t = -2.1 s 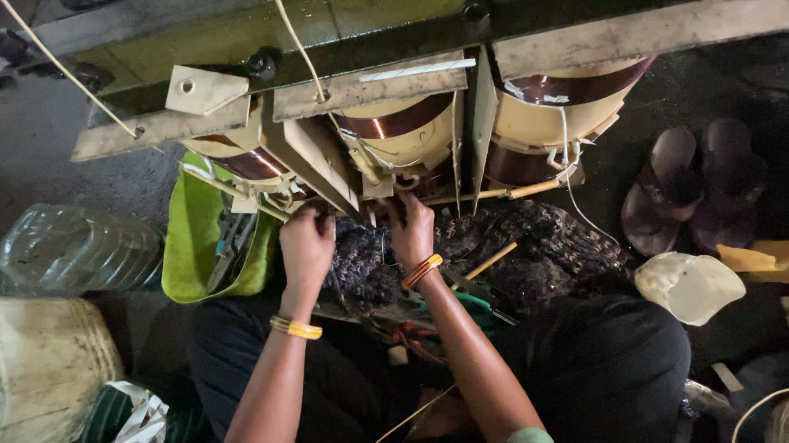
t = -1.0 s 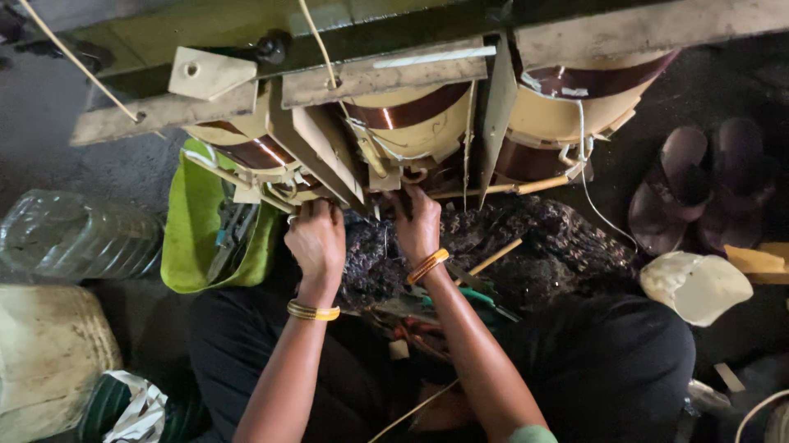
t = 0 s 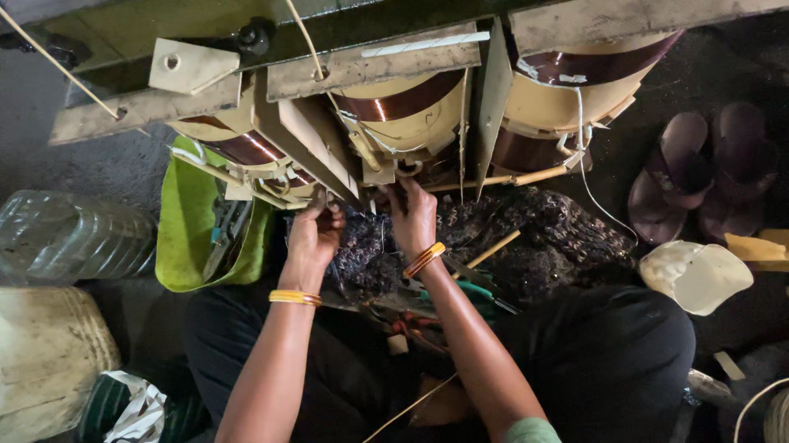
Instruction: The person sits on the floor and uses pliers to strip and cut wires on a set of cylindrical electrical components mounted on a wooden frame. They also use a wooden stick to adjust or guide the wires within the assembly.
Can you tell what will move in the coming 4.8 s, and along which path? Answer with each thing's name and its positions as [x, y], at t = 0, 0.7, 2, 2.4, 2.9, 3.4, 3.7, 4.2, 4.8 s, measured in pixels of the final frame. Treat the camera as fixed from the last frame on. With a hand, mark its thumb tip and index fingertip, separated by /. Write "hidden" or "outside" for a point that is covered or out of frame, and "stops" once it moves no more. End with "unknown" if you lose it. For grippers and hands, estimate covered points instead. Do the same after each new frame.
green-handled cutting pliers: [475, 290] [475, 290] [475, 290] [475, 290] [475, 290] [475, 290] [421, 291] [355, 255] [349, 244]
left hand: [322, 195]/[324, 190] [331, 206]/[330, 200] [326, 205]/[324, 209] [333, 205]/[326, 199] [328, 205]/[331, 199] [340, 207]/[319, 206] [339, 199]/[338, 201] [346, 211]/[345, 205] [346, 203]/[343, 195]
right hand: [387, 190]/[390, 175] [387, 190]/[393, 176] [386, 192]/[391, 177] [390, 193]/[395, 177] [392, 200]/[402, 179] [451, 315]/[449, 284] [439, 303]/[446, 271] [365, 265]/[360, 263] [350, 249]/[349, 252]

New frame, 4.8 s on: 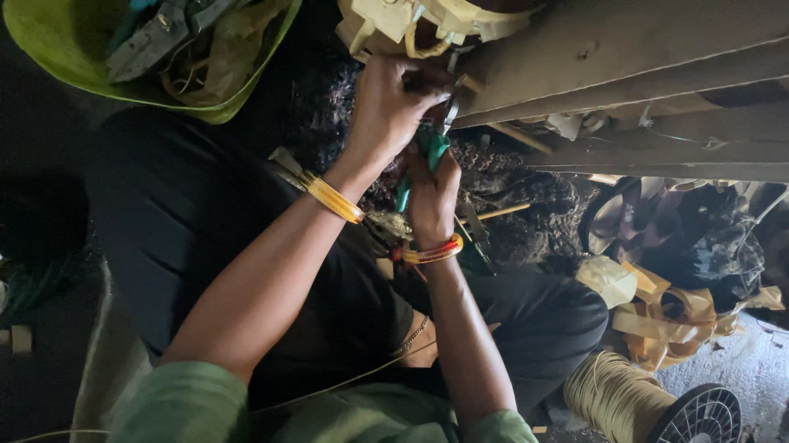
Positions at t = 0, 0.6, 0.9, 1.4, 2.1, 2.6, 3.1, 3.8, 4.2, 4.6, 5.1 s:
green-handled cutting pliers: [430, 148] [385, 192] stops
green-handled pliers: hidden [445, 243] [458, 251] [489, 271] [366, 152] hidden hidden hidden [371, 140] [387, 140] [409, 140]
left hand: [448, 91]/[448, 76] [435, 77]/[435, 75] [422, 85]/[426, 84] [406, 75]/[413, 68] [419, 97]/[405, 60] [430, 101]/[418, 78] [427, 108]/[419, 93] [428, 109]/[428, 79] [428, 106]/[417, 65] [428, 113]/[415, 69] [425, 114]/[412, 68]
right hand: [413, 147]/[408, 149] [452, 217]/[451, 208] [444, 241]/[445, 230] [511, 273]/[526, 226] [368, 145]/[356, 138] [343, 123]/[347, 100] [364, 114]/[355, 93] [378, 126]/[369, 112] [366, 137]/[363, 110] [365, 120]/[367, 93] [379, 135]/[387, 130]

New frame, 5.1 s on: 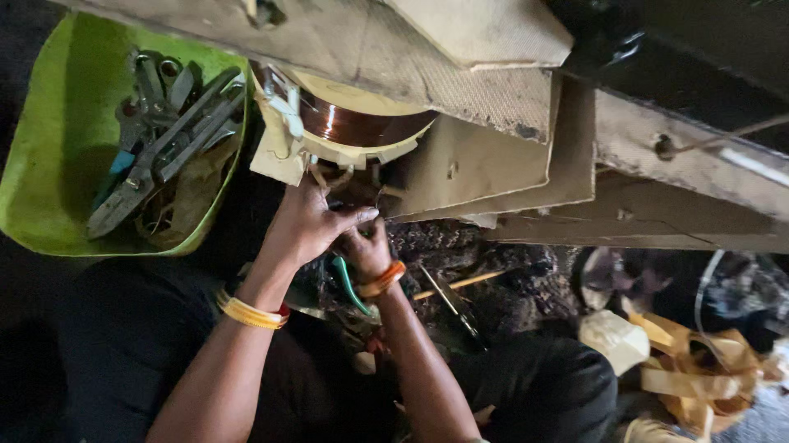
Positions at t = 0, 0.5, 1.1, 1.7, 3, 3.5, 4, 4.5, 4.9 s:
green-handled pliers: [367, 234] [386, 234] [406, 243] [390, 266] [387, 237] [425, 231] [359, 257] [384, 240] [394, 235]
left hand: [371, 216]/[354, 175] [360, 205]/[374, 173] [376, 193]/[379, 176] [380, 202]/[383, 177] [384, 196]/[381, 183] [375, 197]/[385, 181] [362, 199]/[383, 178] [368, 195]/[381, 172] [371, 194]/[388, 176]
right hand: [348, 224]/[357, 217] [375, 251]/[383, 253] [397, 253]/[411, 257] [398, 275]/[395, 255] [403, 246]/[414, 229] [431, 250]/[450, 255] [360, 273]/[352, 268] [391, 246]/[393, 253] [404, 241]/[413, 239]

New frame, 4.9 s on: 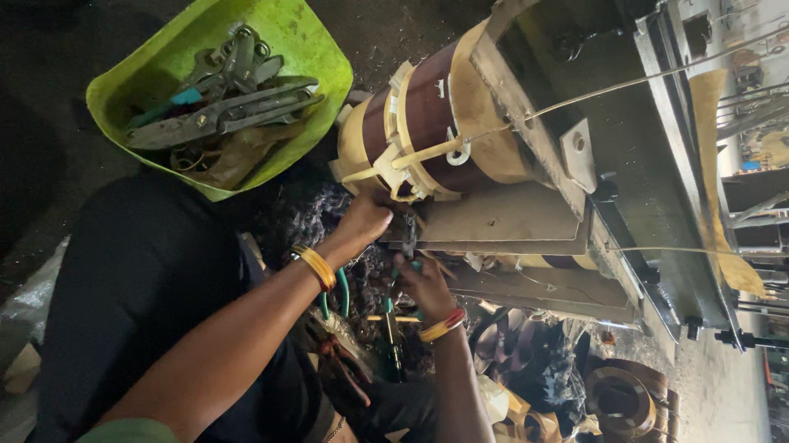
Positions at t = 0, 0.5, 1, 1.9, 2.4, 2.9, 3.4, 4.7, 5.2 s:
green-handled cutting pliers: [335, 289] [335, 289] [335, 289] [335, 289] [335, 289] [335, 289] [335, 289] [398, 317] [409, 310]
green-handled pliers: [409, 251] [410, 251] [416, 248] [422, 336] stops
thin coil lead wire: hidden hidden hidden [587, 278] [587, 278] [587, 278] [533, 275] [540, 309] [535, 301]
left hand: [385, 214]/[402, 206] [390, 214]/[404, 207] [392, 209]/[407, 197] [399, 211]/[396, 207] [386, 205]/[398, 206] [474, 234]/[473, 226] [516, 291]/[513, 285] [493, 323]/[490, 324] [490, 319]/[484, 321]
right hand: [401, 258]/[404, 260] [397, 254]/[394, 265] [401, 259]/[397, 259] [461, 255]/[457, 246] [460, 245]/[455, 240] [468, 259]/[470, 253] [532, 320]/[539, 312] [393, 331]/[399, 303] [409, 311]/[401, 303]

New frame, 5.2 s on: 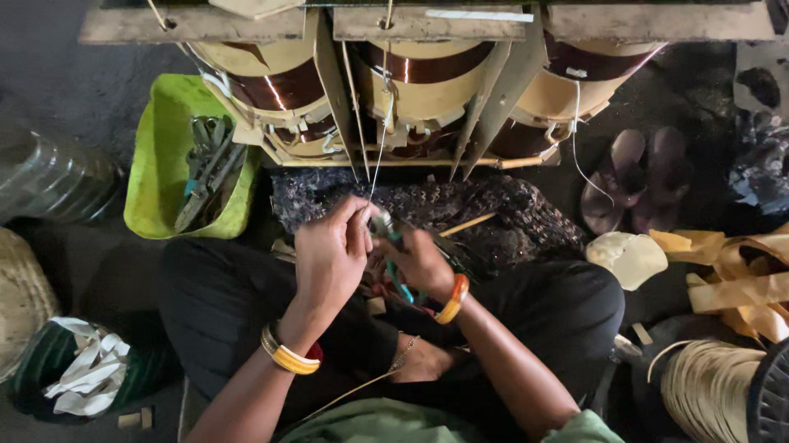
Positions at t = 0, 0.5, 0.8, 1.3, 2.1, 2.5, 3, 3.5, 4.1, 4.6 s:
green-handled cutting pliers: [391, 246] [392, 227] [395, 227] [398, 272] [423, 240] [396, 267] [391, 277] [390, 278] [392, 265] [392, 265]
white insulating sleeve: [480, 15] [480, 15] [480, 15] outside [484, 18] [360, 271] [352, 295] [343, 275] hidden hidden
thin coil lead wire: [378, 160] [382, 160] [395, 159] [395, 159] [395, 159] [395, 159] [395, 159] [395, 159] [395, 159] [388, 167]
left hand: [368, 209]/[373, 213] [375, 212]/[376, 216] [363, 225]/[366, 223] outside [461, 41]/[450, 44] [369, 254]/[383, 228] [371, 277]/[388, 262] [344, 269]/[357, 226] [375, 239]/[369, 235] [368, 162]/[376, 158]
right hand: [381, 247]/[381, 244] [374, 237]/[373, 215] [379, 245]/[384, 238] [386, 270]/[378, 274] [409, 255]/[409, 257] [388, 284]/[384, 249] [381, 297]/[378, 273] [383, 293]/[397, 262] [399, 257]/[389, 238] [424, 230]/[419, 227]

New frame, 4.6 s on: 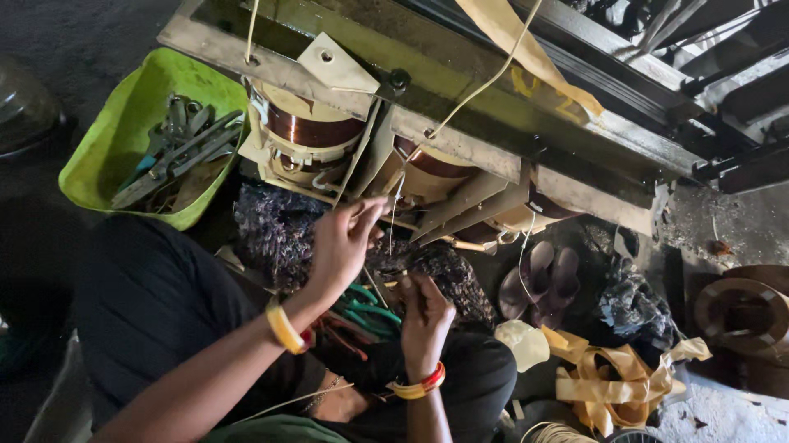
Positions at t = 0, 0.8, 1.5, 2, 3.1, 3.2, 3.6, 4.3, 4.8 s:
white insulating sleeve: hidden hidden [395, 283] [398, 265] [397, 217] [401, 204] [404, 197] [399, 187] [404, 193]
thin coil lead wire: [393, 221] [391, 226] [394, 233] [401, 223] [397, 193] [400, 191] [403, 190] [399, 199] [404, 200]
left hand: [379, 212]/[384, 209] [390, 196]/[399, 206] [397, 197]/[404, 203] [405, 201]/[404, 205] [407, 199]/[399, 206] [407, 197]/[398, 202] [408, 206]/[404, 208] [407, 200]/[401, 207] [404, 212]/[405, 213]
right hand: [405, 281]/[401, 277] [405, 267]/[407, 258] [399, 265]/[399, 256] [398, 253]/[401, 242] [399, 227]/[403, 218] [400, 222]/[401, 216] [406, 230]/[409, 224] [406, 238]/[403, 238] [420, 233]/[418, 229]

